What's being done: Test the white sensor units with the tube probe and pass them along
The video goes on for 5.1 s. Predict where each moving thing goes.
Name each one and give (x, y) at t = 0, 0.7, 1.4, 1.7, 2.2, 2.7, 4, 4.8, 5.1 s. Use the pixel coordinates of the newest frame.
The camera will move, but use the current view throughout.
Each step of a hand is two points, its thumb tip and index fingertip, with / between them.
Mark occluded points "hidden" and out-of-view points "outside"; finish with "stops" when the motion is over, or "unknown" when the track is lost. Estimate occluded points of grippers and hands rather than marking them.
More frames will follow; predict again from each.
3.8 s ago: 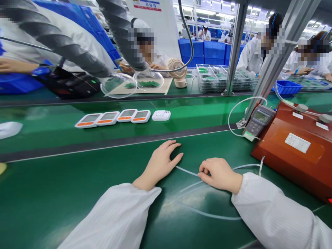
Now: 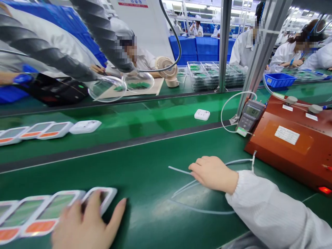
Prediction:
white sensor unit with orange buttons: hidden (181, 158) (187, 161) (187, 162) (189, 162) (190, 163) (194, 155) stops
translucent probe tube: (188, 173) (184, 180) (201, 160) (200, 158) (201, 160) (201, 161) (221, 147) stops
right hand: (192, 173)/(195, 172) (189, 177)/(185, 177) (193, 160)/(193, 162) (194, 159)/(194, 162) (195, 160)/(194, 165) (195, 161)/(195, 166) (197, 158)/(198, 142) stops

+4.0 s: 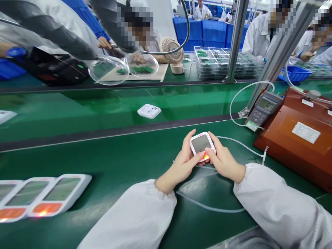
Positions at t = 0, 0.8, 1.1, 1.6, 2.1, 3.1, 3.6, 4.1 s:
right hand: (206, 150)/(207, 134) (205, 151)/(206, 134) (206, 149)/(206, 135) (205, 149)/(205, 134) (205, 149)/(206, 134) (205, 149)/(205, 134) (205, 149)/(205, 134) (210, 145)/(209, 132)

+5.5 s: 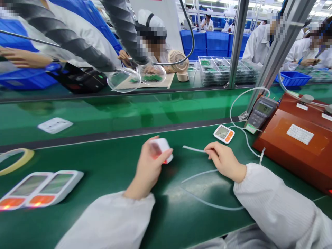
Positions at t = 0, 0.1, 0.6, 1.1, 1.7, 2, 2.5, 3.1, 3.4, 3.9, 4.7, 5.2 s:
white sensor unit with orange buttons: (162, 150) (181, 144) (196, 147) (197, 154) (190, 156) (193, 159) (194, 160) (195, 161) (195, 161) (195, 163) (200, 150) (202, 151)
translucent probe tube: (200, 150) (202, 148) (209, 136) (198, 155) (202, 150) (205, 155) (207, 157) (207, 159) (207, 159) (206, 161) (218, 144) (218, 144)
left hand: (171, 149)/(161, 140) (185, 144)/(180, 137) (200, 153)/(191, 134) (203, 163)/(199, 138) (191, 160)/(198, 141) (194, 152)/(202, 143) (193, 152)/(202, 144) (194, 152)/(203, 145) (195, 153)/(204, 145) (196, 154)/(204, 146) (203, 154)/(197, 138) (205, 160)/(199, 140)
right hand: (208, 151)/(202, 152) (211, 148)/(204, 142) (215, 145)/(206, 134) (206, 154)/(200, 154) (210, 152)/(199, 149) (203, 156)/(201, 157) (202, 157)/(202, 161) (203, 158)/(202, 164) (202, 158)/(202, 165) (202, 159)/(201, 166) (204, 156)/(205, 139) (206, 153)/(205, 139)

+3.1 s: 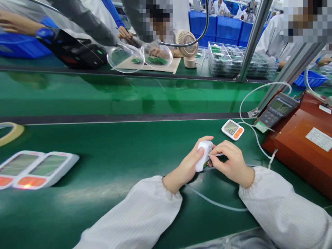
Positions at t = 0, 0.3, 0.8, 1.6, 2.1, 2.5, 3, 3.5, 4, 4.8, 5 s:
white sensor unit with orange buttons: (203, 156) (204, 156) (204, 158) (208, 144) (209, 145) (210, 146) (209, 146) (209, 146) (210, 145) (210, 145) (211, 143)
translucent probe tube: (217, 155) (217, 155) (216, 157) (227, 140) (228, 140) stops
left hand: (204, 146)/(212, 139) (205, 148)/(213, 140) (206, 148)/(213, 140) (212, 149)/(204, 131) (214, 156)/(206, 133) (215, 155)/(207, 135) (215, 154)/(207, 135) (215, 154)/(207, 135) (215, 154)/(207, 135) (214, 154)/(208, 134) (212, 150)/(207, 134)
right hand: (212, 154)/(211, 160) (212, 154)/(211, 161) (211, 155)/(210, 162) (212, 151)/(213, 133) (214, 148)/(213, 133) (214, 149)/(213, 134) (214, 149)/(213, 133) (214, 149)/(213, 133) (214, 148)/(212, 133) (214, 148)/(212, 134) (216, 146)/(215, 134)

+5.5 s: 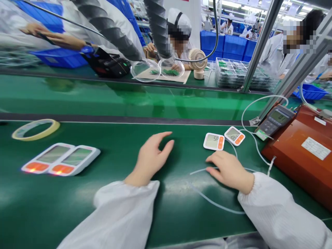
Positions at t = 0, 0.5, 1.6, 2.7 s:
white sensor unit with orange buttons: (75, 160) (113, 152) (203, 158) (204, 158)
translucent probe tube: (202, 170) (203, 163) (213, 155) (215, 156)
left hand: (171, 140)/(169, 134) (127, 150)/(115, 149) (202, 153)/(210, 145) (207, 151)/(213, 145)
right hand: (208, 168)/(207, 161) (207, 165)/(203, 164) (212, 158)/(211, 160) (214, 158)/(212, 163)

